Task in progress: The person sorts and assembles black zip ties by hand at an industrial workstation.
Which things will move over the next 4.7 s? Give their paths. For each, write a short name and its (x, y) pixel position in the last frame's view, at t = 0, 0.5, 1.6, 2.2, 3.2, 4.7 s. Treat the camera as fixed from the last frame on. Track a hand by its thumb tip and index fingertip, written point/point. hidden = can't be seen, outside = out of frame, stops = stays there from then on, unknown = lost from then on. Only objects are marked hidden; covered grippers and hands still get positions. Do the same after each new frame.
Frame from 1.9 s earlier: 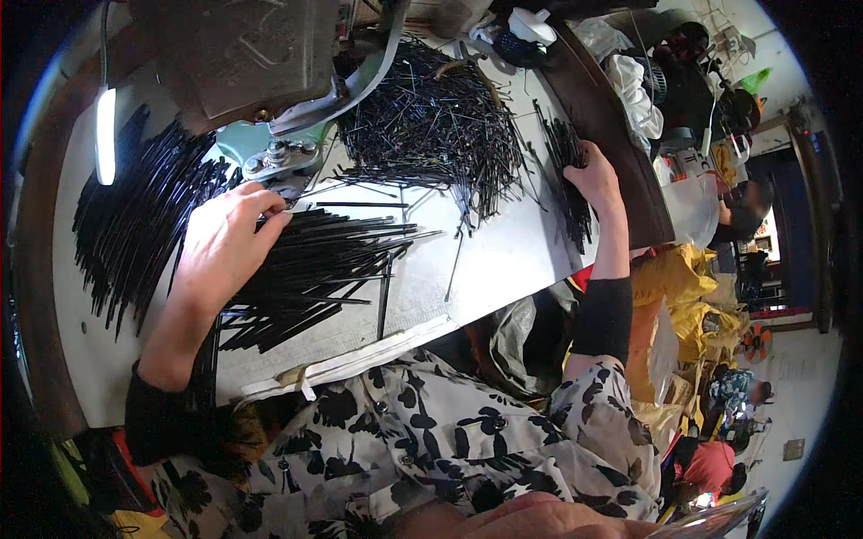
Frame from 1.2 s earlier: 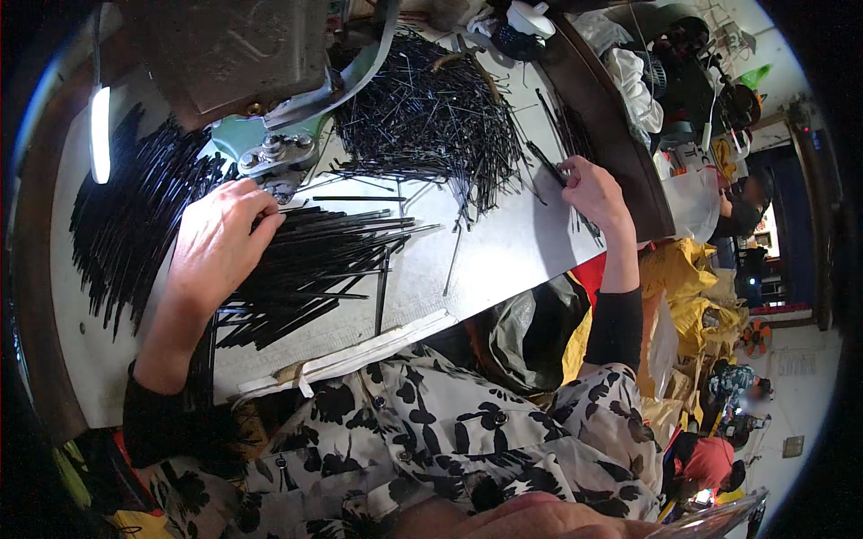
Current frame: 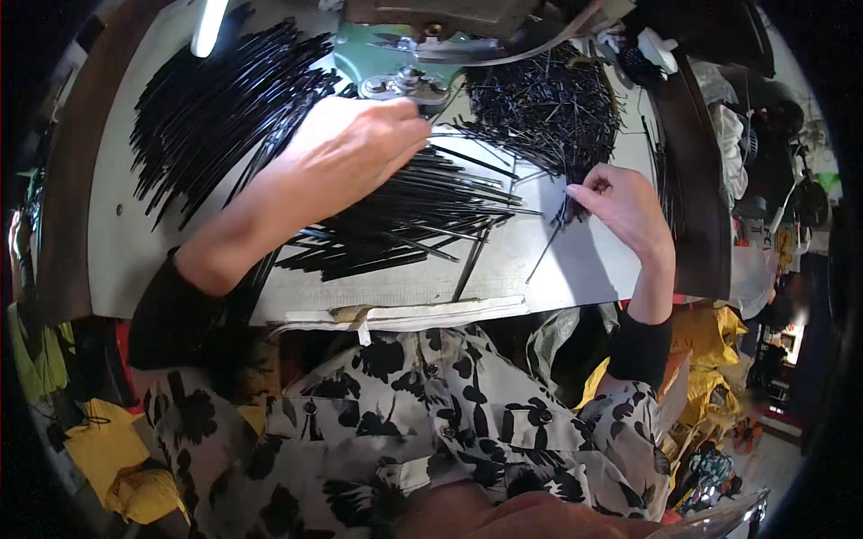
short black channel rib: (429, 135) (485, 148) (458, 127) (402, 121) (392, 112) (434, 105)
small black wire link: (569, 193) (564, 185) (496, 131) (439, 119) (459, 129) (482, 80)
left hand: (422, 149)/(426, 134) (475, 152)/(469, 149) (432, 140)/(427, 134) (404, 123)/(399, 137) (388, 106)/(395, 128) (408, 102)/(424, 124)
right hand: (581, 192)/(591, 194) (574, 179)/(579, 181) (507, 130)/(506, 119) (446, 116)/(440, 111) (462, 132)/(442, 120) (508, 82)/(495, 66)

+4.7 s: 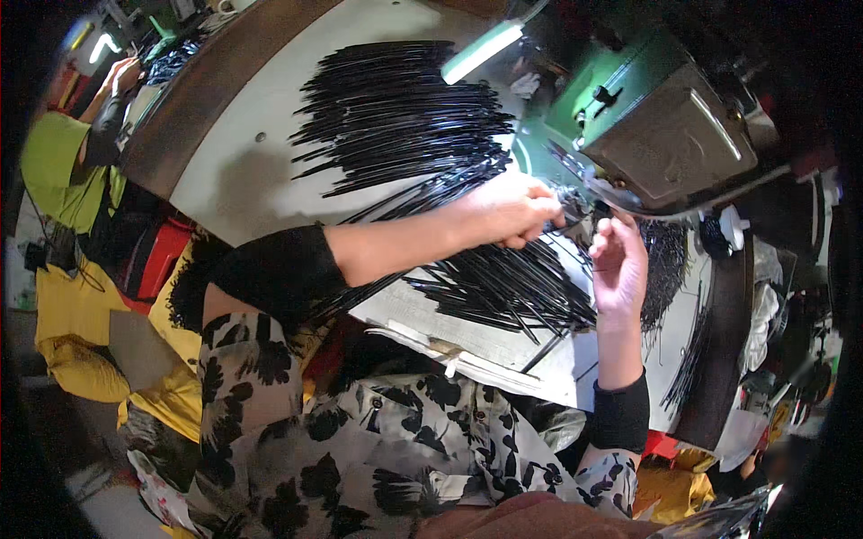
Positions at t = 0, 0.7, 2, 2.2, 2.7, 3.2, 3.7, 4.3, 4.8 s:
short black channel rib: (566, 217) (570, 253) (571, 249) (584, 240) (549, 271) (555, 265) (559, 263) (563, 256) (565, 212)
long black channel rib: hidden hidden (466, 174) (470, 163) (480, 243) (496, 241) (496, 243) (518, 229) (541, 208)
left hand: (557, 209)/(555, 228) (459, 175)/(450, 170) (453, 175)/(451, 167) (462, 162)/(461, 152) (549, 203)/(550, 186) (562, 201)/(564, 185) (569, 194)/(564, 185) (555, 228)/(542, 221) (560, 217)/(537, 217)
right hand: (620, 222)/(615, 206) (612, 219)/(599, 213) (611, 217)/(597, 212) (622, 216)/(611, 210) (557, 238)/(545, 223) (563, 231)/(548, 216) (567, 230)/(552, 215) (560, 233)/(550, 240) (599, 218)/(581, 208)

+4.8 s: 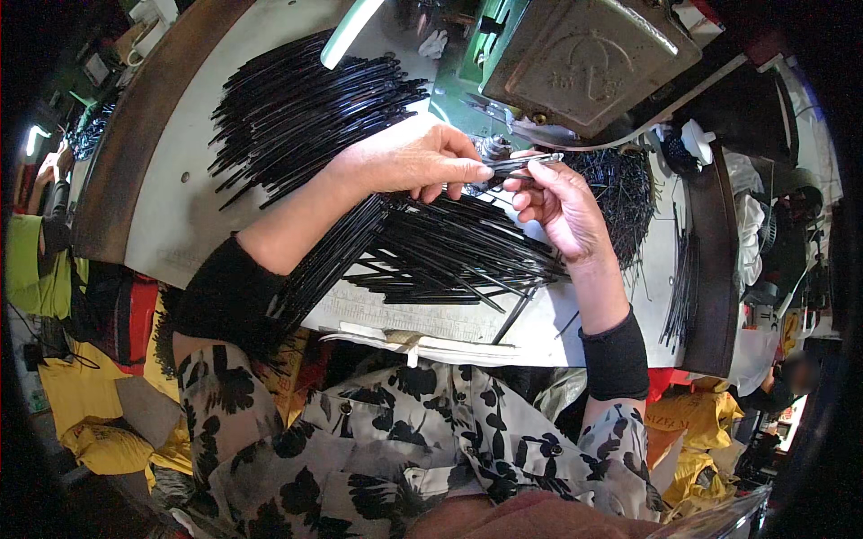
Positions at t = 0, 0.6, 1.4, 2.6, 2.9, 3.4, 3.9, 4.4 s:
long black channel rib: (472, 170) (472, 136) (477, 138) (506, 178) (502, 202) (501, 220) (500, 237) (515, 232)
thin black rod: hidden hidden hidden hidden (377, 158) (434, 170) (441, 183) (457, 174)
left hand: (492, 174)/(470, 180) (487, 129)/(471, 146) (486, 131)/(473, 147) (365, 152)/(359, 155) (367, 150)/(361, 149) (472, 137)/(472, 137) (486, 142)/(487, 138) (494, 140)/(497, 129)
right hand: (540, 164)/(518, 158) (562, 150)/(546, 147) (557, 147)/(543, 147) (515, 194)/(512, 178) (504, 208)/(494, 192) unknown

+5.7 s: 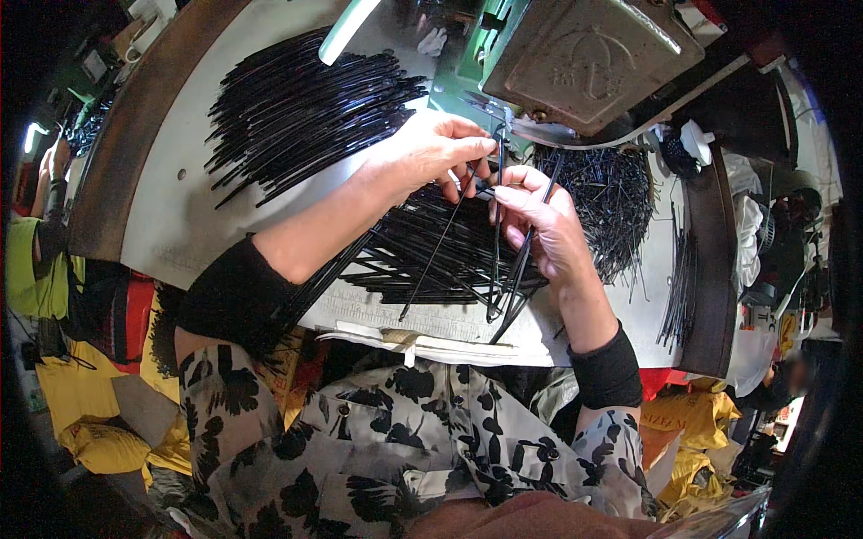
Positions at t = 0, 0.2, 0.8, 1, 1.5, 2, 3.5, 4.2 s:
short black channel rib: hidden hidden hidden hidden hidden (488, 199) (452, 198) (478, 183)
left hand: (501, 145)/(495, 159) (503, 144)/(495, 164) (504, 140)/(487, 164) (502, 141)/(483, 169) (507, 178)/(491, 175) (480, 204)/(474, 198) (481, 180)/(483, 173) (478, 174)/(483, 164)
right hand: (504, 188)/(499, 186) (503, 188)/(498, 184) (504, 180)/(496, 174) (503, 176)/(494, 175) (566, 199)/(546, 197) (619, 236)/(625, 219) (519, 207)/(518, 199) (530, 180)/(524, 174)

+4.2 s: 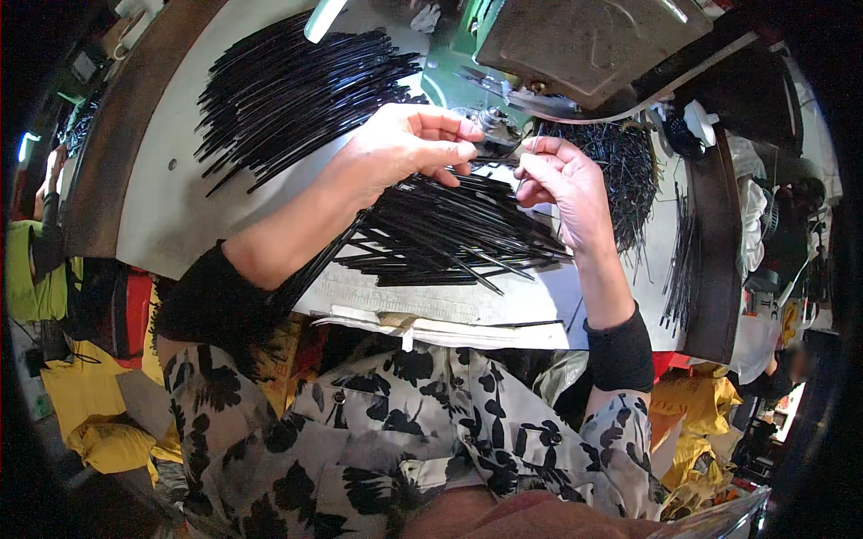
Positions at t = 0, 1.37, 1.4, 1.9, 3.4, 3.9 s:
short black channel rib: (475, 159) (472, 135) (471, 133) (468, 131) (525, 158) (549, 195)
small black wire link: (520, 166) (515, 155) (515, 156) (505, 158) (558, 133) (536, 136)
left hand: (474, 150)/(479, 140) (478, 141)/(467, 146) (475, 137)/(465, 146) (474, 132)/(462, 146) (445, 132)/(425, 134) (384, 110)/(370, 105)
right hand: (529, 156)/(523, 151) (510, 163)/(502, 161) (512, 163)/(504, 160) (506, 160)/(492, 161) (576, 130)/(560, 133) (553, 132)/(537, 132)

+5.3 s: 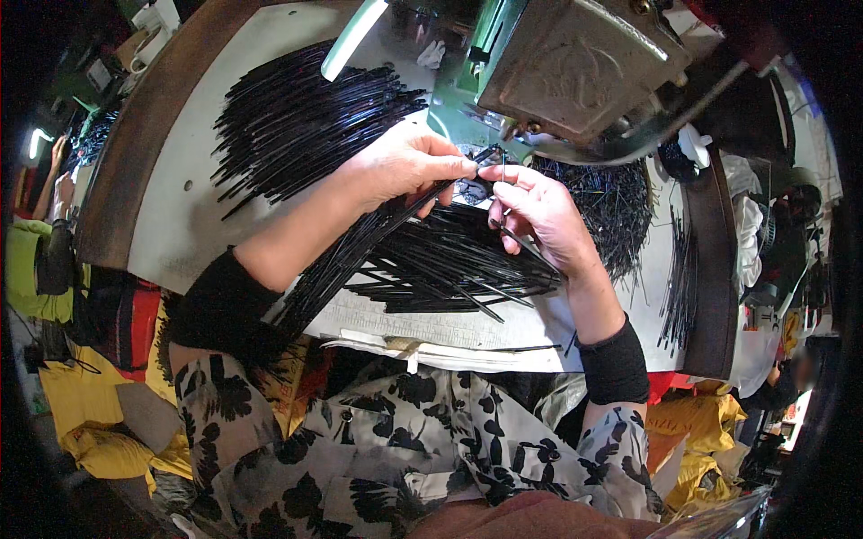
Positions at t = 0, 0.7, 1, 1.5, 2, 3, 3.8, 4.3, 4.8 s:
short black channel rib: (523, 244) (495, 186) hidden hidden hidden hidden hidden hidden hidden
long black channel rib: (418, 205) (452, 198) (472, 159) (476, 144) (479, 153) (506, 201) (502, 216) (498, 218) (496, 219)
left hand: (476, 169)/(473, 182) (476, 203)/(460, 206) (477, 158)/(458, 175) (476, 138)/(466, 159) (480, 142)/(463, 158) (397, 198)/(388, 188) (394, 202)/(383, 193) (402, 202)/(388, 191) (390, 199)/(382, 188)
right hand: (502, 186)/(484, 177) (521, 185)/(501, 170) (551, 163)/(532, 159) (557, 158)/(542, 156) (570, 155)/(563, 149) (510, 209)/(501, 198) (503, 218)/(494, 208) (500, 221)/(490, 209) (497, 220)/(486, 209)

